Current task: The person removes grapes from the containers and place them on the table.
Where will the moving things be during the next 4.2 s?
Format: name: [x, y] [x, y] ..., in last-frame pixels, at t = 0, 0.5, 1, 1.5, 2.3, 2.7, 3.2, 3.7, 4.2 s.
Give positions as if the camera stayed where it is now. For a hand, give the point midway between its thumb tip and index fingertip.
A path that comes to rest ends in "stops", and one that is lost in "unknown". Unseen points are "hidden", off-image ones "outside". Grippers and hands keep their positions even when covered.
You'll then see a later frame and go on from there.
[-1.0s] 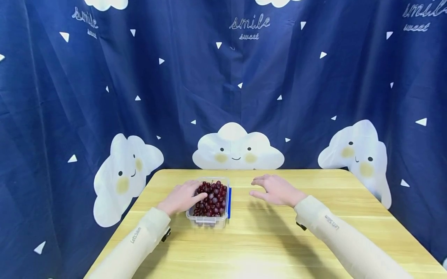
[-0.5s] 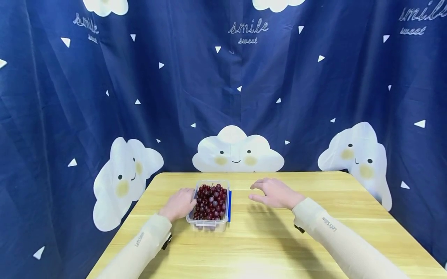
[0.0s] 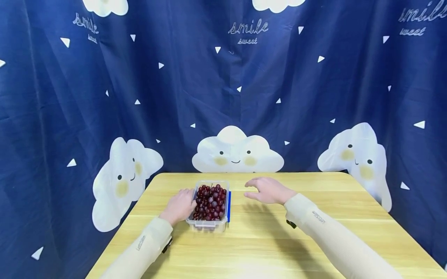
right hand: [244, 191] [236, 187] [228, 184] [218, 184] [208, 187] [208, 188] [207, 190] [210, 194] [211, 195]

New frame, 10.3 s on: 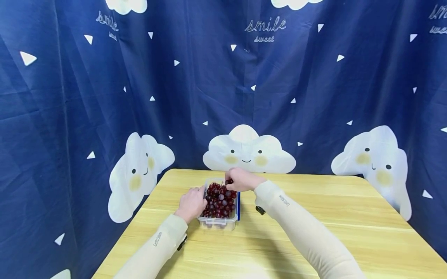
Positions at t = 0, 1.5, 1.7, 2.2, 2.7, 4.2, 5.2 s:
bunch of dark red grapes: [227, 200] [227, 200] [227, 199] [228, 197] [229, 196] [230, 192] [238, 181]
right hand: [225, 186] [224, 191] [225, 191] [228, 188] [228, 186] [232, 180] [242, 167]

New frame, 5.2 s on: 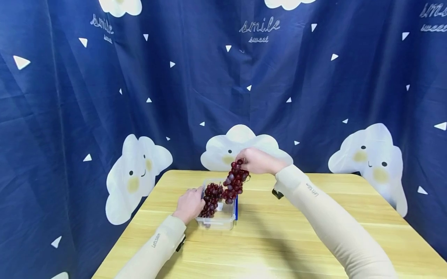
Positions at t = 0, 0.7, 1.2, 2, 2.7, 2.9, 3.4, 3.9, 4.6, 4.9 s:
bunch of dark red grapes: [235, 181] [246, 178] [264, 182] [273, 181] [263, 174] [263, 175] [275, 178] [284, 181] [288, 183] [289, 184]
right hand: [238, 167] [250, 163] [267, 167] [277, 167] [268, 162] [270, 161] [283, 166] [294, 171] [303, 177] [306, 178]

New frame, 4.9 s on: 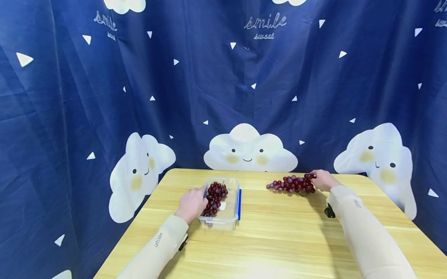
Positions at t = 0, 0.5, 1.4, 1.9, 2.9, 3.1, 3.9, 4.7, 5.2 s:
right hand: [311, 178] [314, 180] [297, 183] [300, 181] [297, 182] [299, 183] [300, 181] [278, 173] [262, 174]

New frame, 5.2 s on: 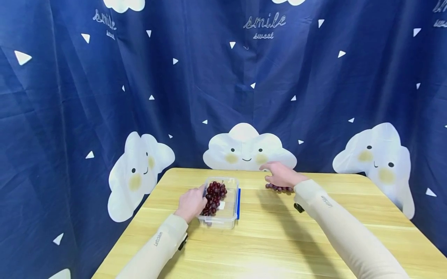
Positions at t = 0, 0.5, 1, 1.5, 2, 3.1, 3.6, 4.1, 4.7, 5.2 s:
right hand: [261, 174] [248, 176] [235, 179] [226, 182] [219, 185] [213, 188] [212, 190] [212, 191] [213, 194] [214, 195]

